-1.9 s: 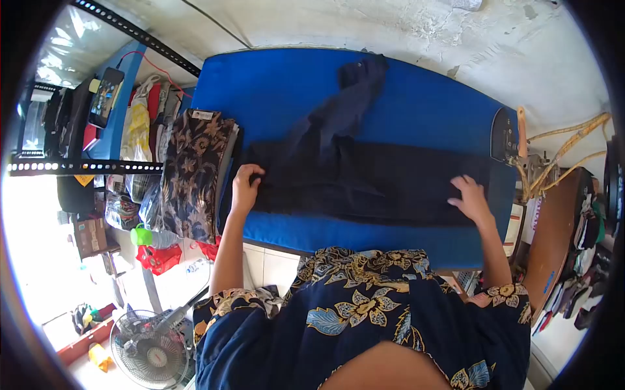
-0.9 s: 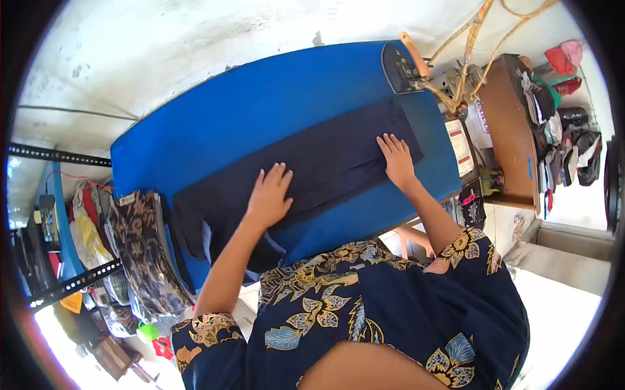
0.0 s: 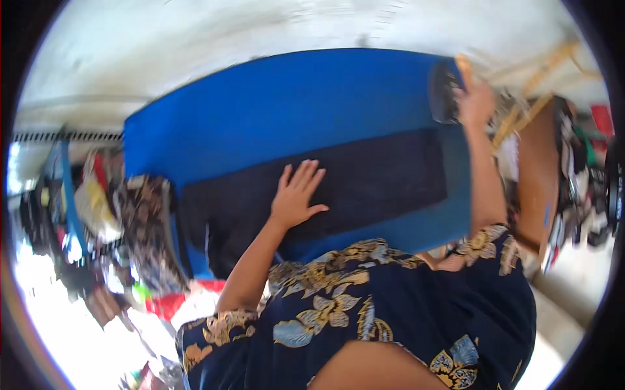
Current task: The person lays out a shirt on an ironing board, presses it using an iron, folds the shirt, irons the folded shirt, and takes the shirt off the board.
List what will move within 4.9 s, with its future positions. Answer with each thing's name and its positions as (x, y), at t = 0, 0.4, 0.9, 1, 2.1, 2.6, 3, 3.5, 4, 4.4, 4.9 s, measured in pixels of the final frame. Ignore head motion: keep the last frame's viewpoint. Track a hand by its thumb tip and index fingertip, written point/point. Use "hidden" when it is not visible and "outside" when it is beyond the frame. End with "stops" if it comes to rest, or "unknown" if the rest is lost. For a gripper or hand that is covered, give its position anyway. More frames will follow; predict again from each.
dark navy button-up shirt: (317, 190) (292, 200) (309, 192) (312, 189) (296, 212) (303, 194) (306, 199) (307, 223) (285, 236) (303, 194) (297, 212)
steam iron with wooden handle: (451, 91) (413, 113) (413, 162) (434, 156) (457, 106) stops
left hand: (326, 207)/(320, 169) (219, 194)/(200, 182) (201, 229)/(192, 210) (203, 238)/(192, 220) (206, 188)/(217, 193) (206, 189)/(202, 190) (284, 228)/(295, 211) (266, 226)/(267, 200) (267, 211)/(243, 190) (283, 225)/(276, 194) (237, 211)/(233, 182)
right hand: (459, 91)/(467, 75) (423, 100)/(429, 109) (421, 155)/(425, 161) (443, 149)/(445, 155) (441, 184)/(443, 166) (423, 158)/(428, 153) (432, 152)/(433, 152) (467, 161)/(461, 143) (393, 209)/(385, 161) (426, 158)/(426, 158) (381, 173)/(387, 169)

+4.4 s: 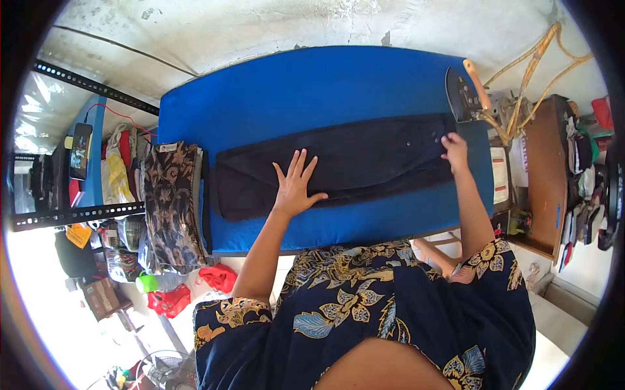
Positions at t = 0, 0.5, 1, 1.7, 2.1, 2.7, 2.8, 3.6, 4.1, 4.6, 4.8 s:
dark navy button-up shirt: (337, 163) (337, 163) (330, 162) (351, 161) (371, 156) (378, 151) (373, 153) (295, 167) (302, 167) (313, 164) (314, 166)
left hand: (317, 191)/(314, 157) (280, 161)/(275, 142) (222, 182)/(206, 167) (271, 168)/(257, 151) (441, 154)/(445, 132) (443, 144)/(446, 126) (437, 145)/(441, 130) (251, 154)/(255, 152) (249, 168)/(242, 162) (255, 165)/(252, 170) (255, 168)/(253, 171)
right hand: (443, 136)/(443, 136) (410, 127)/(414, 126) (300, 205)/(303, 169) (441, 155)/(456, 149) (453, 160)/(461, 156) (438, 163)/(440, 147) (438, 160)/(442, 146) (350, 144)/(349, 134) (364, 153)/(369, 152) (350, 142)/(358, 120) (301, 166)/(298, 152)

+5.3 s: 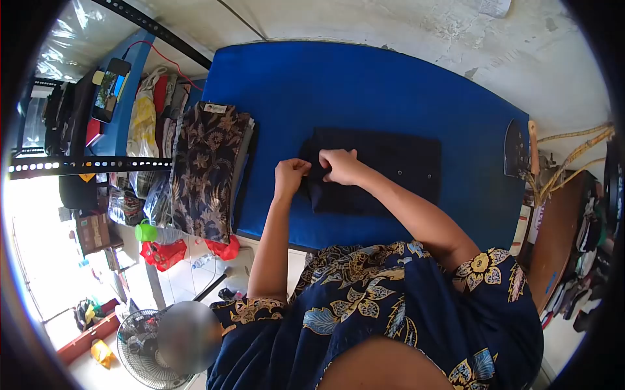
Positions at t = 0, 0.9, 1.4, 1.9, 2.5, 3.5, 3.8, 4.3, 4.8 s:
dark navy button-up shirt: (376, 171) (378, 174) (372, 176) (372, 175) (376, 173) (371, 174) (371, 173) (363, 177) (361, 180)
steam iron with wooden handle: (520, 148) (520, 148) (520, 148) (520, 148) (517, 148) (354, 132) (342, 140) (311, 132) (352, 184)
left hand: (308, 164)/(307, 166) (317, 131)/(313, 125) (307, 131)/(307, 126) (310, 127)/(309, 128) (306, 154)/(303, 155) (309, 159)/(306, 162) (312, 168)/(305, 166) (312, 173)/(307, 172) (278, 175)/(269, 171)
right hand: (326, 180)/(327, 166) (373, 144)/(373, 130) (321, 138)/(321, 131) (344, 142)/(342, 125) (525, 149)/(534, 154) (364, 130)/(360, 95) (354, 138)/(344, 103) (316, 121)/(320, 112) (365, 185)/(363, 156)

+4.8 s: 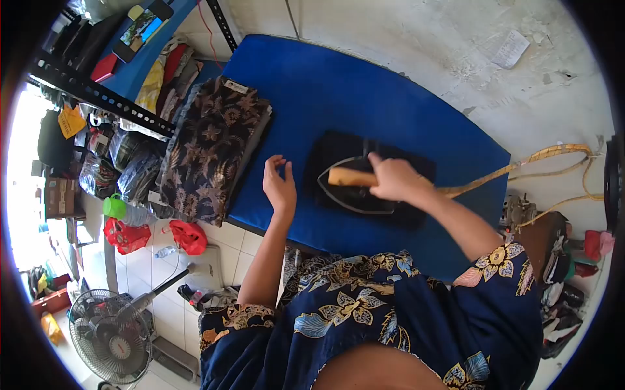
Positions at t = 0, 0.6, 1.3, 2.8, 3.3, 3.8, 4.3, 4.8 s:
dark navy button-up shirt: (371, 180) (360, 185) (373, 176) (401, 175) (405, 173) (400, 173) (405, 170) (409, 169)
steam iron with wooden handle: (359, 184) (401, 194) (467, 207) stops
left hand: (291, 164)/(283, 158) (327, 191)/(325, 180) (377, 180)/(361, 168) (402, 127)/(404, 114) (407, 123)/(408, 119) (401, 118)/(399, 114) (383, 124)/(382, 117) (385, 131)/(385, 116)
right hand: (376, 185)/(376, 160) (415, 196)/(418, 186) (425, 195)/(430, 191) (426, 138)/(430, 127) (419, 130)/(422, 128) (422, 132)/(425, 127) (411, 151)/(430, 139) (473, 206)/(492, 199)

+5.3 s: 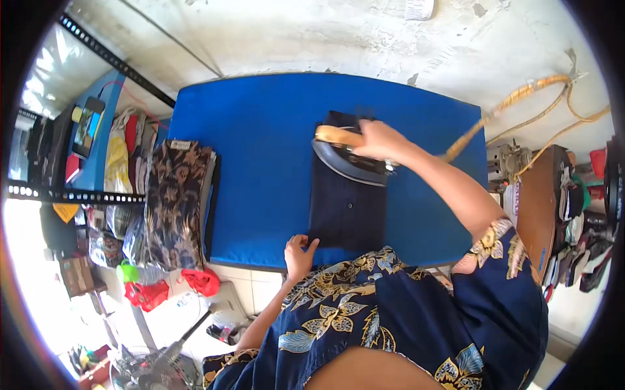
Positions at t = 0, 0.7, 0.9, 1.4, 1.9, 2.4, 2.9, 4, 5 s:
dark navy button-up shirt: (349, 190) (349, 190) (349, 190) (349, 180) (353, 174) (349, 188) (349, 188) (166, 213) (208, 207)
steam iron with wooden handle: (350, 156) (361, 127) (376, 166) (385, 161) (416, 141) (361, 147) (353, 232) (447, 202) (447, 202)
left hand: (317, 240)/(306, 241) (310, 246)/(305, 246) (321, 236)/(310, 224) (337, 236)/(332, 210) (337, 144)/(334, 123) (308, 252)/(311, 227) (250, 237)/(243, 226) (160, 273)/(154, 260) (452, 314)/(459, 288)
right hand: (357, 148)/(367, 137) (365, 121)/(372, 122) (386, 167)/(395, 164) (395, 155)/(399, 167) (422, 134)/(430, 138) (369, 147)/(376, 145) (367, 242)/(375, 227) (194, 139)/(191, 137) (424, 337)/(427, 335)

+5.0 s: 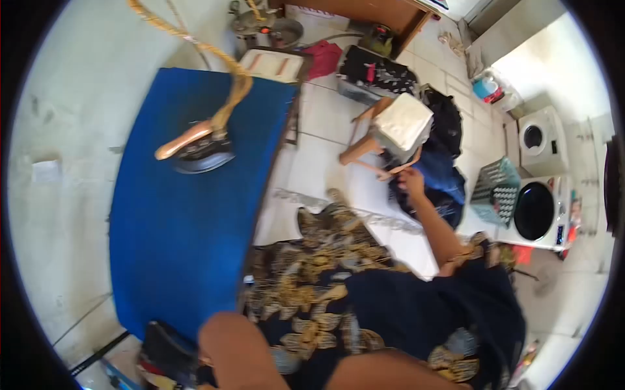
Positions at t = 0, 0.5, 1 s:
left hand: (193, 246)/(166, 228) (357, 98)/(321, 84) (379, 99)/(315, 65)
right hand: (401, 173)/(401, 169) (402, 144)/(408, 146) (401, 137)/(404, 141)

